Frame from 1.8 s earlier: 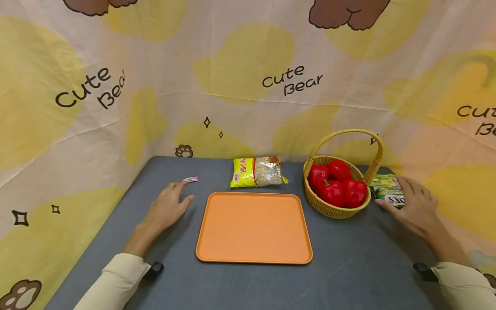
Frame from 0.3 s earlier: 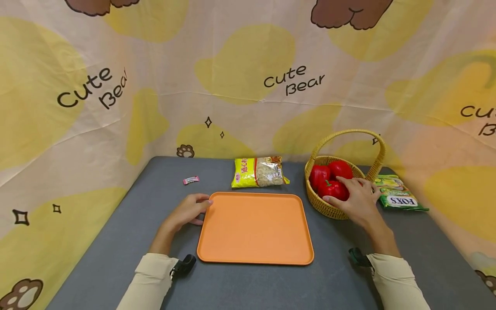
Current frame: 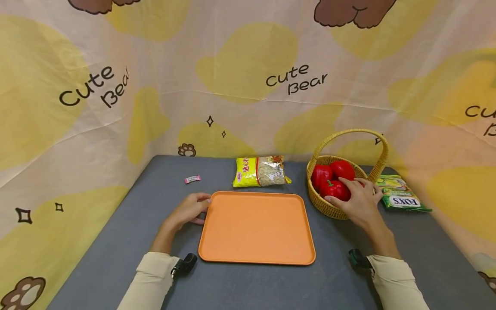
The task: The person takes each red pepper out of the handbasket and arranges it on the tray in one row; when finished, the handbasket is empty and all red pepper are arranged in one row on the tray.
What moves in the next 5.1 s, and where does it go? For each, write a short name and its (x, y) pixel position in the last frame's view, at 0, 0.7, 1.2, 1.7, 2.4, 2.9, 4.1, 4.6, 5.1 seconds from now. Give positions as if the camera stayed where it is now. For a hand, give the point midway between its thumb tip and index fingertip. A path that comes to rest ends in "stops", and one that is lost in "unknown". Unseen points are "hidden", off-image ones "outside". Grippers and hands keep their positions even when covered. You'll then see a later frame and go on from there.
red bell pepper: (334, 191) (337, 183) (320, 187) (287, 199) (253, 204) (239, 203) (221, 199) stops
right hand: (331, 188) (337, 180) (320, 185) (287, 198) (252, 203) (238, 202) (221, 196) stops

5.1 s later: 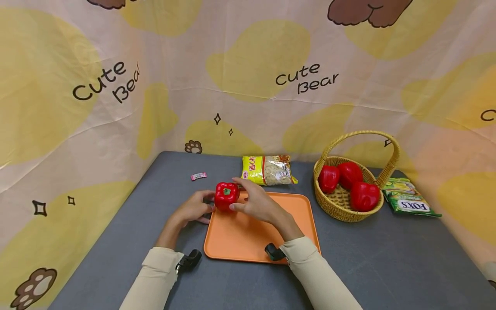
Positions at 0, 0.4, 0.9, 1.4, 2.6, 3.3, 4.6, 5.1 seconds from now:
right hand: (228, 193) (243, 194) (275, 195) (304, 193) (367, 182) (368, 189) (365, 186) (361, 182)

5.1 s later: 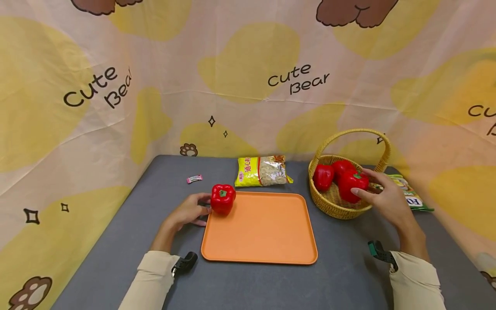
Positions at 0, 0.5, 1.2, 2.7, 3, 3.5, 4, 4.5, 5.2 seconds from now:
red bell pepper: (353, 185) (336, 182) (302, 190) (252, 198) (249, 199) stops
right hand: (355, 179) (337, 179) (301, 189) (250, 197) (248, 197) (247, 197) (247, 197) (248, 198) (279, 198)

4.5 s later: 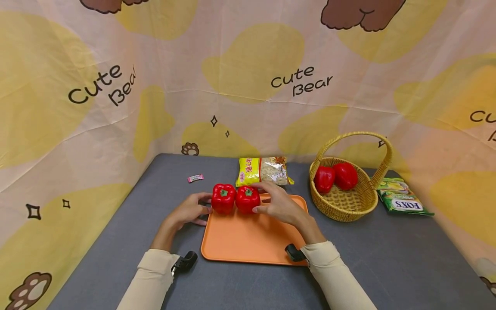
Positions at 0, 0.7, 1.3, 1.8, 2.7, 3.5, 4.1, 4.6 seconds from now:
red bell pepper: (324, 179) (324, 179) (324, 179) (324, 180) (324, 179) (326, 185) (327, 187) (330, 190)
right hand: (249, 198) (280, 199) (315, 189) (328, 174) (325, 166) (325, 174) (327, 182) (329, 184)

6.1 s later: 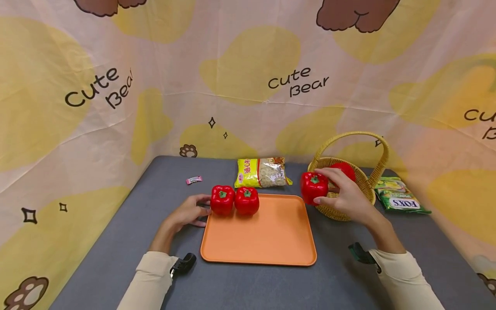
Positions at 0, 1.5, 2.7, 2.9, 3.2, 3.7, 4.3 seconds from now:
red bell pepper: (314, 188) (273, 201) stops
right hand: (312, 186) (271, 199) (271, 199) (272, 199) (271, 198) (270, 198) (286, 199)

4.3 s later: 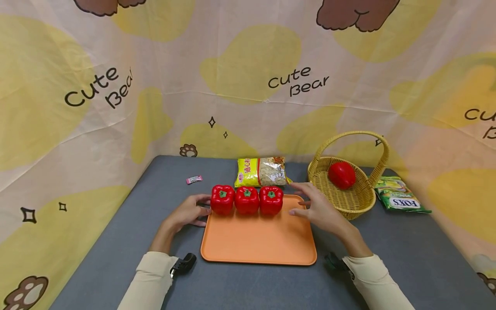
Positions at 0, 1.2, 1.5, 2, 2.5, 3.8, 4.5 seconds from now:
red bell pepper: (342, 175) (342, 175) (341, 175) (341, 175) (340, 175) (336, 184) (335, 183)
right hand: (286, 198) (326, 168) (326, 165) (333, 163) (336, 168) (328, 173) (332, 176)

